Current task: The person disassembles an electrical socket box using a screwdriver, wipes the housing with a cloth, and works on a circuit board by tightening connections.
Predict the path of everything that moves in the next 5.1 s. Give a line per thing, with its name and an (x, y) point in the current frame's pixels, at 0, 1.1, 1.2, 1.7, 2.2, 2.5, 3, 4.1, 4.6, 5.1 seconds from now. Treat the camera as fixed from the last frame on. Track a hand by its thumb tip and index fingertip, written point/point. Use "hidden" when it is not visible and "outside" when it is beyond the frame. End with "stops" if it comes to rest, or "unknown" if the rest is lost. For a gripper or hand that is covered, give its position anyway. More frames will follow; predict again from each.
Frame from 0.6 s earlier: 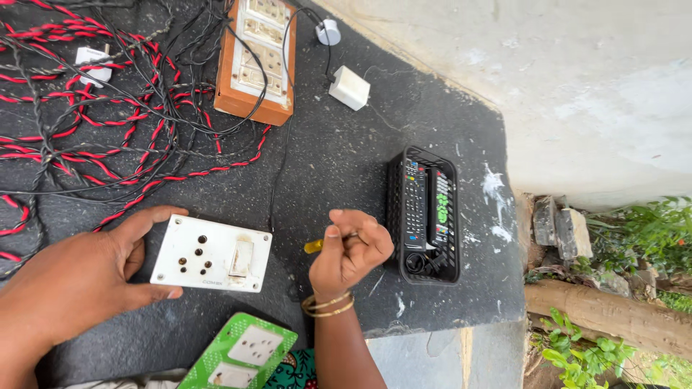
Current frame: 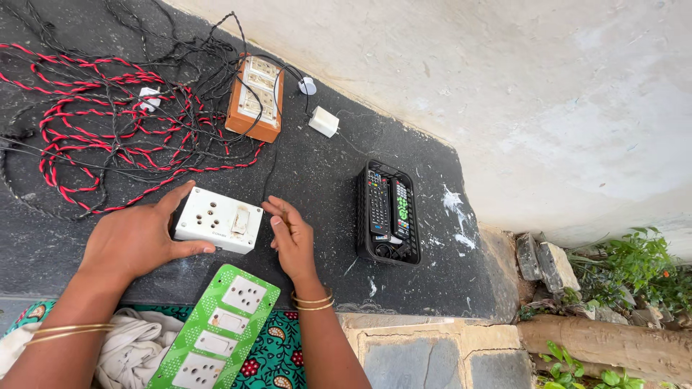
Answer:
white socket box: (220, 220) (218, 217) (217, 216) (217, 215) (242, 218) (250, 218) (253, 221) stops
yellow-handled screwdriver: hidden (272, 242) (275, 237) (284, 227) (313, 238) (303, 239) (301, 243) (288, 240) stops
left hand: (212, 253)/(186, 182) (225, 268)/(170, 183) (224, 268)/(168, 182) (226, 266)/(163, 181) (229, 264)/(213, 182) (234, 262)/(223, 182) (237, 264)/(224, 185) stops
right hand: (275, 217)/(272, 199) (240, 246)/(256, 227) (243, 244)/(261, 221) (291, 243)/(285, 219) (320, 243)/(313, 230) (318, 242)/(306, 233) (315, 246)/(303, 235) (304, 240)/(293, 235) (289, 241)/(302, 235) (284, 249)/(303, 232)

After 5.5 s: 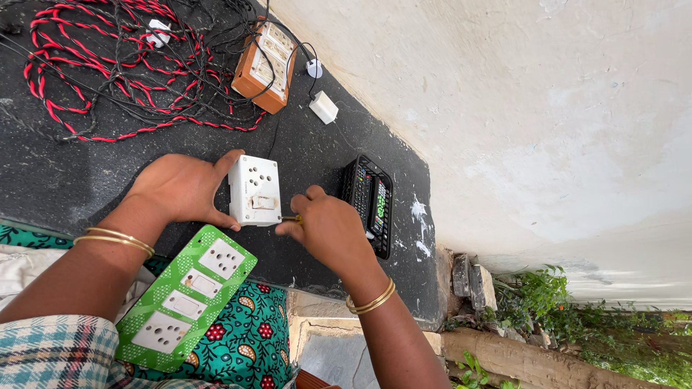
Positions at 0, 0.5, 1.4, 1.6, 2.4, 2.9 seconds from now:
yellow-handled screwdriver: (294, 218) (295, 222) (292, 216) (286, 218) (317, 203) (302, 218)
right hand: (284, 234)/(302, 217) (299, 228)/(303, 219) (294, 231)/(303, 217) (289, 223)/(301, 216) (308, 207)/(327, 224) (288, 224)/(287, 222)

